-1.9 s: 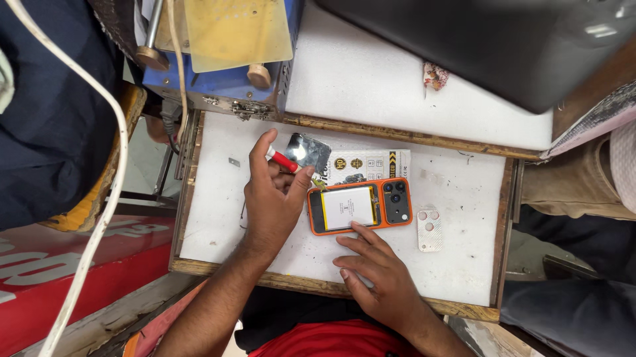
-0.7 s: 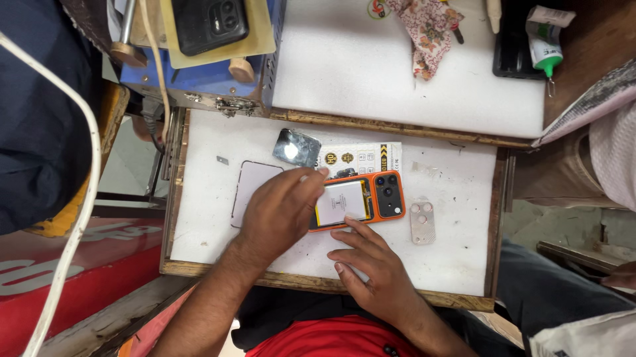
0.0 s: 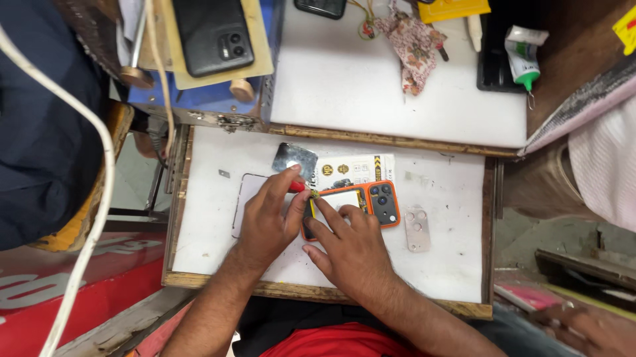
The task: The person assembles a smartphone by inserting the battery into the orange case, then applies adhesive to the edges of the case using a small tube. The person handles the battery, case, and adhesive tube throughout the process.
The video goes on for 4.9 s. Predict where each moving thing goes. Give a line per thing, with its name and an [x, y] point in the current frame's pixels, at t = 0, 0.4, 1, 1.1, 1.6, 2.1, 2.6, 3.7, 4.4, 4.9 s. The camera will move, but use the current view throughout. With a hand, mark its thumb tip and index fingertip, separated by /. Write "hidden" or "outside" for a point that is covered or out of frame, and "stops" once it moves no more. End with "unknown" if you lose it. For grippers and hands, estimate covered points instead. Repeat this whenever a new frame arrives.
red-handled precision screwdriver: [297, 185] [283, 184] [292, 188] [298, 190] hidden hidden hidden hidden hidden hidden
left hand: [308, 192]/[296, 166] [297, 189]/[274, 163] [306, 193]/[290, 169] [310, 196]/[297, 172] [319, 201]/[329, 178] [326, 198]/[318, 173] [336, 192]/[320, 167] [320, 197]/[331, 173] [325, 196]/[331, 175] [323, 193]/[338, 172]
right hand: [308, 251]/[308, 221] [310, 250]/[308, 217] [313, 250]/[308, 219] [313, 249]/[308, 218] [315, 247]/[314, 220] [316, 248]/[312, 219] [318, 246]/[316, 219] [317, 250]/[315, 226] [303, 299]/[292, 293] [309, 327]/[294, 316]

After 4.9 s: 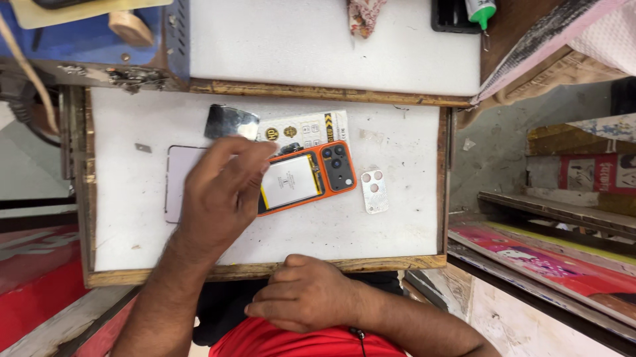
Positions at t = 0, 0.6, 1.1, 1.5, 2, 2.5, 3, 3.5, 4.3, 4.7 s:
red-handled precision screwdriver: hidden hidden [164, 196] [130, 230] [132, 231] [196, 230] [200, 237] [205, 241] [230, 255] [238, 253]
left hand: [269, 171]/[283, 145] [267, 174]/[274, 152] [187, 191]/[140, 168] [151, 220]/[106, 207] [152, 222]/[101, 209] [219, 226]/[172, 207] [223, 234]/[176, 215] [227, 238]/[183, 218] [250, 255]/[213, 234] [254, 253]/[219, 230]
right hand: [267, 317]/[249, 309] [264, 314]/[249, 305] [268, 310]/[249, 300] [265, 304]/[248, 296] [272, 291]/[256, 288] [286, 259]/[276, 258] [287, 260]/[281, 254] [286, 260]/[281, 254] [283, 257]/[276, 240] [288, 254]/[283, 250]

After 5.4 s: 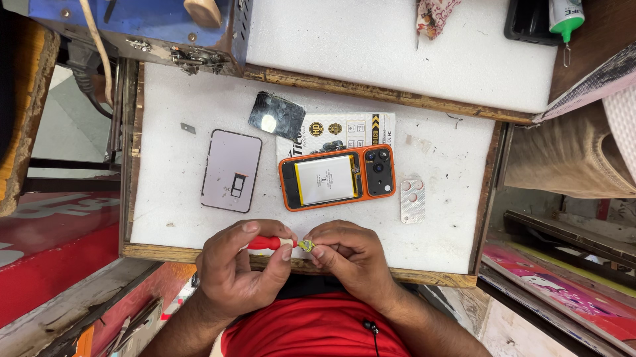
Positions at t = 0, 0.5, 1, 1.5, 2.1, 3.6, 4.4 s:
red-handled precision screwdriver: [268, 243] [269, 244] [266, 245] [279, 249] [272, 213] hidden hidden
left hand: [287, 247]/[258, 218] [288, 246]/[263, 220] [285, 246]/[257, 218] [292, 249]/[270, 231] [281, 212]/[263, 199] [294, 226]/[308, 209] [276, 237]/[303, 219]
right hand: [316, 250]/[310, 247] [311, 254]/[310, 251] [306, 256]/[308, 250] [306, 254]/[307, 240] [337, 235]/[323, 221] [340, 228]/[321, 224] [316, 251]/[313, 232]

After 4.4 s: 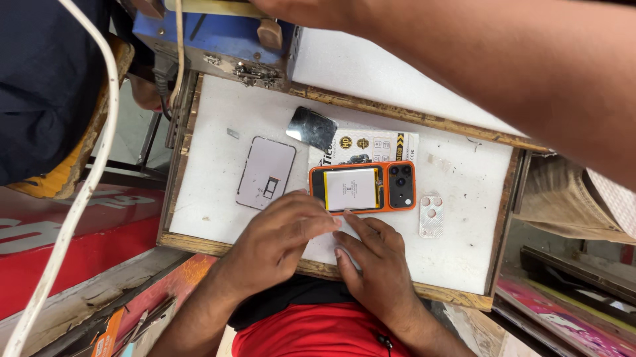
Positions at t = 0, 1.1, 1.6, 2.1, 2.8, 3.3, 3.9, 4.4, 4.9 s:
red-handled precision screwdriver: hidden [322, 222] [270, 208] [219, 193] [255, 201] [322, 224] [291, 193] [290, 193] [334, 216]
left hand: [308, 234]/[336, 217] [318, 240]/[344, 229] [306, 222]/[306, 203] [233, 192]/[204, 167] [270, 201]/[237, 172] [337, 233]/[320, 193] [308, 196]/[284, 171] [306, 196]/[282, 170] [336, 227]/[355, 221]
right hand: [340, 254]/[339, 236] [345, 255]/[344, 235] [344, 256]/[341, 237] [347, 256]/[342, 245] [349, 252]/[346, 240] [350, 249]/[358, 238] [343, 256]/[344, 247] stops

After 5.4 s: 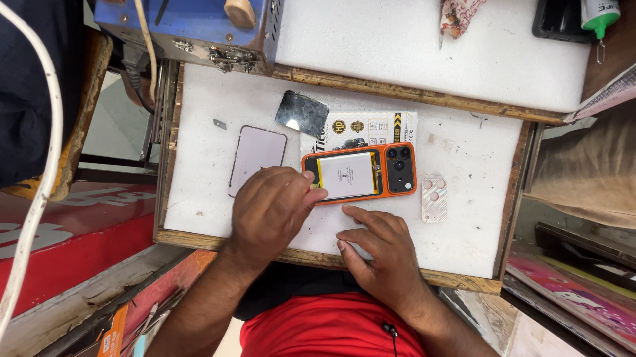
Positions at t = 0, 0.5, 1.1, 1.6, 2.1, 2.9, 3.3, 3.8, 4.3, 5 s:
red-handled precision screwdriver: [314, 186] [314, 183] hidden hidden hidden hidden hidden [326, 218] [335, 227] [280, 192]
left hand: [327, 195]/[309, 177] [328, 190]/[312, 171] [318, 199]/[340, 182] [317, 211]/[348, 196] [313, 215]/[342, 201] [330, 206]/[347, 191] [311, 212]/[347, 196] [346, 233]/[325, 207] [351, 237]/[343, 228] [303, 187]/[270, 178]
right hand: [341, 245]/[342, 236] [343, 245]/[342, 236] [339, 245]/[341, 236] [340, 247]/[347, 244] [348, 237]/[347, 227] [352, 233]/[356, 227] [353, 229]/[356, 220] [359, 227]/[362, 219] [355, 226]/[359, 218] [361, 224]/[367, 190]

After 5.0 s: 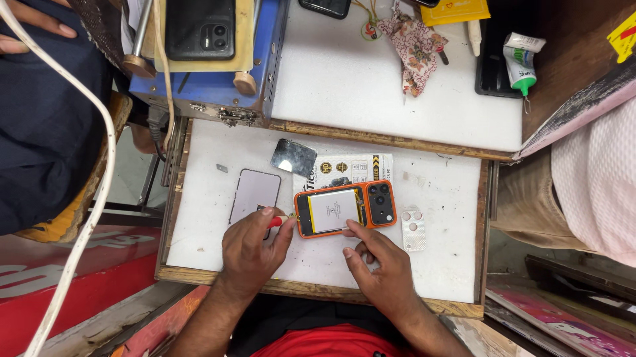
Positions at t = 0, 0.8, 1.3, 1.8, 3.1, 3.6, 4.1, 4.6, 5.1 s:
red-handled precision screwdriver: [275, 221] [336, 208] [326, 186] hidden hidden hidden hidden hidden hidden
left hand: [294, 219]/[267, 208] [340, 213]/[333, 194] [331, 193]/[325, 171] [328, 200]/[335, 182] [340, 188]/[345, 162] [337, 183]/[348, 163] [335, 188]/[348, 162] [336, 195]/[362, 173] [336, 195]/[360, 172]
right hand: [347, 252]/[350, 220] [331, 314]/[325, 308] [329, 310]/[323, 305] [327, 308]/[322, 302] [327, 308]/[321, 301] [327, 298]/[320, 292] [329, 288]/[324, 282] [338, 260]/[333, 253] [337, 263]/[333, 254]

